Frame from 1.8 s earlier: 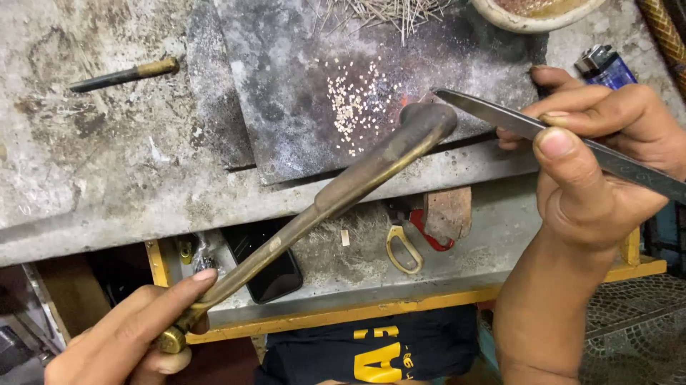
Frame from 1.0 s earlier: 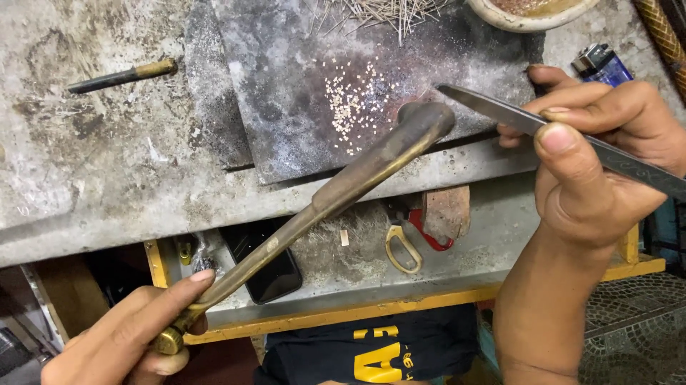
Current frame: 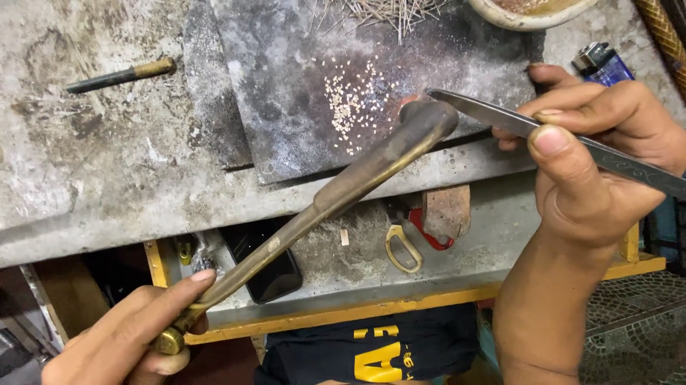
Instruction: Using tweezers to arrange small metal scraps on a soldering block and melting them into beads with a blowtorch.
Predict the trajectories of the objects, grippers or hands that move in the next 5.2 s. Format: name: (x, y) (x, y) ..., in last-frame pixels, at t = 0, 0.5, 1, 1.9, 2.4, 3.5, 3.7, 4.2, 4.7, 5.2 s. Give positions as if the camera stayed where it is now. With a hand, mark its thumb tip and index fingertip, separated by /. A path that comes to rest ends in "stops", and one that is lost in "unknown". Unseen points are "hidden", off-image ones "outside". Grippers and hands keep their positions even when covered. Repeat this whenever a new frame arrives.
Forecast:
brass blowtorch: (319, 209) (213, 191) (175, 173) (180, 174) (205, 180) (206, 184) (214, 189) (282, 207) (304, 209) (294, 198)
steel tweezers: (557, 138) (673, 51) (653, 129) (549, 97) (594, 162) (596, 181) (574, 205) (604, 213) (612, 213) (562, 138)
left hand: (169, 352)/(213, 273) outside/(148, 292) (136, 361)/(154, 285) (131, 357)/(137, 271) (126, 347)/(144, 279) (119, 347)/(140, 283) (126, 349)/(146, 288) (144, 348)/(190, 289) (166, 349)/(200, 281) (155, 336)/(197, 268)
right hand: (541, 128)/(566, 124) outside/(677, 68) (586, 82)/(637, 99) (483, 44)/(504, 71) (541, 127)/(557, 157) (526, 154)/(569, 151) (491, 168)/(537, 169) (544, 172)/(573, 181) (577, 186)/(601, 183) (524, 109)/(542, 120)

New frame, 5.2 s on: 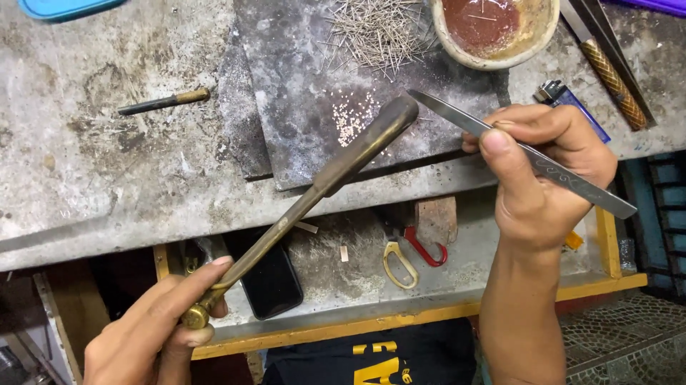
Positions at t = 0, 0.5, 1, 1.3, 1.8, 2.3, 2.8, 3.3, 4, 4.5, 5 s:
brass blowtorch: (308, 200) (313, 194) (312, 191) (312, 190) (312, 190) (312, 190) (312, 190) (265, 178) (279, 185) (328, 192) (315, 191)
steel tweezers: (522, 151) (523, 151) (523, 150) (524, 150) (524, 150) (524, 153) (524, 154) (616, 86) (562, 137) (573, 167) (548, 144)
left hand: (189, 311)/(224, 257) (201, 300)/(233, 252) (205, 304)/(233, 247) (206, 303)/(234, 246) (203, 309)/(234, 248) (204, 303)/(234, 247) (205, 302)/(234, 247) (157, 311)/(198, 263) (174, 310)/(208, 263) (214, 312)/(242, 251) (204, 318)/(234, 250)
right hand: (491, 129)/(507, 138) (491, 128)/(507, 138) (491, 129)/(510, 138) (490, 127)/(508, 139) (492, 128)/(509, 139) (490, 129)/(506, 138) (488, 128)/(505, 140) (588, 47)/(607, 58) (504, 138)/(537, 127) (550, 157)/(571, 151) (509, 126)/(529, 129)

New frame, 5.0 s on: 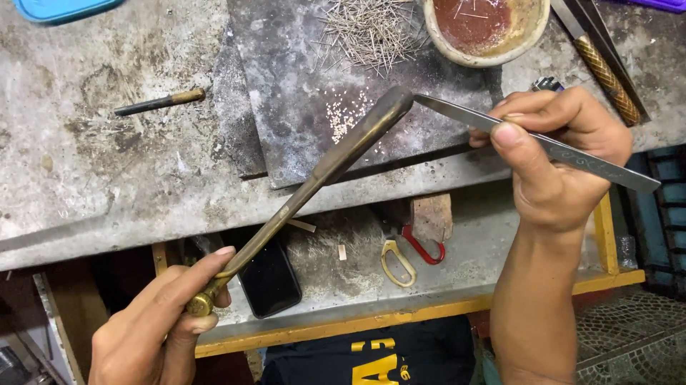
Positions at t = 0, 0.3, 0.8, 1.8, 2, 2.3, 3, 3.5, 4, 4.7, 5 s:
brass blowtorch: (308, 190) (310, 191) (310, 188) (308, 187) (310, 186) (310, 187) (223, 177) (204, 177) (217, 178) (210, 181) (221, 179)
steel tweezers: (536, 141) (534, 143) (533, 140) (531, 144) (532, 143) (532, 145) (608, 75) (504, 121) (485, 106) (555, 134) (552, 174)
left hand: (198, 315)/(228, 249) (205, 305)/(232, 247) (204, 304)/(233, 245) (202, 301)/(230, 244) (207, 298)/(231, 245) (207, 302)/(232, 243) (125, 342)/(168, 265) (134, 313)/(177, 298) (152, 340)/(167, 264) (155, 351)/(159, 269) (156, 274)/(186, 323)
right hand: (498, 124)/(518, 127) (495, 125)/(514, 128) (495, 121)/(520, 129) (490, 126)/(511, 130) (490, 125)/(512, 128) (489, 126)/(511, 129) (565, 30)/(596, 50) (458, 83)/(481, 89) (436, 69)/(454, 80) (511, 100)/(524, 126) (511, 147)/(529, 173)

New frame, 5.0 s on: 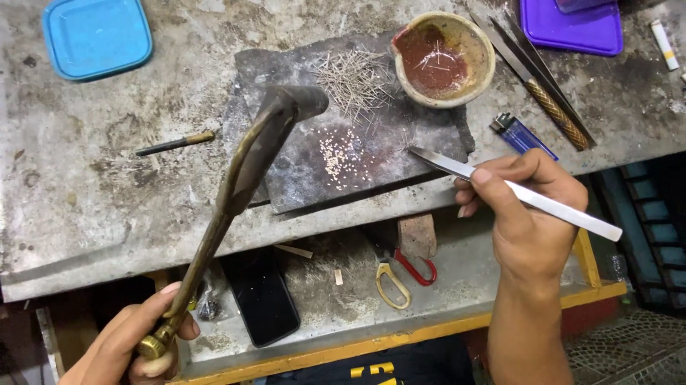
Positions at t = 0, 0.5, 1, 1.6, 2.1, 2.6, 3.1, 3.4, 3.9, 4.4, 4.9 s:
brass blowtorch: (227, 207) (226, 206) (222, 207) (221, 209) (238, 218) (314, 258) (285, 260) (290, 268) (293, 265) (296, 261) (298, 258)
steel tweezers: (514, 190) (526, 175) (526, 175) (531, 171) (533, 168) (479, 209) (499, 200) (495, 193) stops
left hand: (166, 298)/(193, 347) (161, 339)/(192, 319) (158, 351)/(180, 297) (153, 341)/(188, 320) (174, 377)/(183, 293) (203, 353)/(245, 299) outside/(217, 313) (188, 383)/(219, 312) outside/(226, 315) (186, 373)/(232, 310) (190, 352)/(231, 305)
right hand: (479, 169)/(496, 190) (503, 160)/(514, 175) (504, 158)/(513, 175) (503, 157)/(512, 171) (517, 154)/(525, 165) (464, 205)/(483, 204) (485, 196)/(499, 195) (475, 188)/(489, 185) stops

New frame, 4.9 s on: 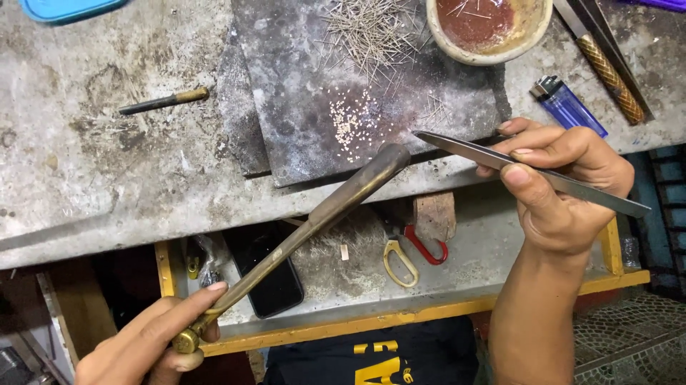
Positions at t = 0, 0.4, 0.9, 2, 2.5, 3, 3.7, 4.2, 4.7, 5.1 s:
brass blowtorch: (300, 236) (300, 235) (300, 235) (300, 233) (301, 235) (246, 217) (234, 211) (234, 213) (265, 215) (331, 237)
steel tweezers: (531, 171) (533, 170) (534, 170) (531, 172) (530, 172) (607, 81) (584, 144) (570, 124) (582, 131) (554, 187)
left hand: (181, 334)/(225, 286) (166, 343)/(224, 285) (186, 339)/(223, 286) (181, 332)/(228, 286) (176, 334)/(228, 287) (158, 360)/(173, 295) (146, 343)/(169, 286) (150, 351)/(164, 286) (169, 358)/(184, 284) (201, 333)/(250, 286)
right hand: (508, 167)/(527, 164) (511, 166)/(530, 163) (511, 164)/(531, 163) (506, 165)/(524, 164) (507, 165)/(525, 164) (599, 67)/(624, 74) (553, 130)/(566, 133) (536, 112)/(555, 119) (566, 117)/(586, 126) (531, 176)/(561, 178)

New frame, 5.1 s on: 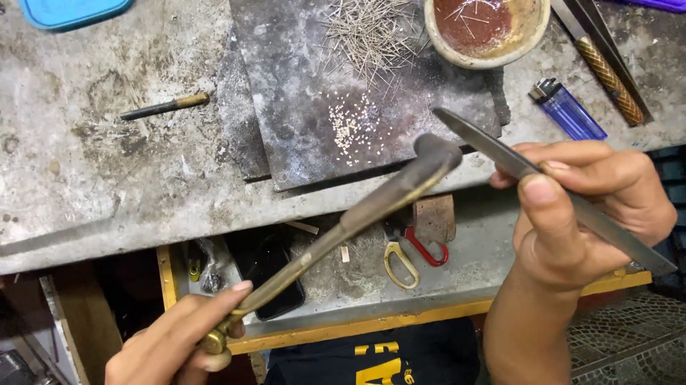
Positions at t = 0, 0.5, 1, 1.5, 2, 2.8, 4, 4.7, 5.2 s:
brass blowtorch: (332, 240) (300, 233) (310, 222) (313, 217) (313, 216) (313, 214) (277, 207) (258, 206) (256, 206)
steel tweezers: (554, 190) (535, 160) (532, 159) (535, 158) (535, 159) (531, 159) (594, 116) (583, 163) (581, 115)
left hand: (203, 335)/(251, 288) (182, 367)/(221, 289) (192, 320)/(230, 275) (198, 325)/(231, 271) (198, 320)/(232, 271) (199, 314)/(234, 268) (168, 325)/(207, 276) (161, 357)/(194, 282) (161, 360)/(190, 283)
right hand: (531, 180)/(561, 181) (511, 147)/(525, 150) (508, 151)/(528, 149) (513, 147)/(528, 148) (514, 149)/(530, 150) (508, 150)/(531, 152) (593, 103)/(619, 110) (552, 140)/(575, 152) (536, 100)/(580, 111)

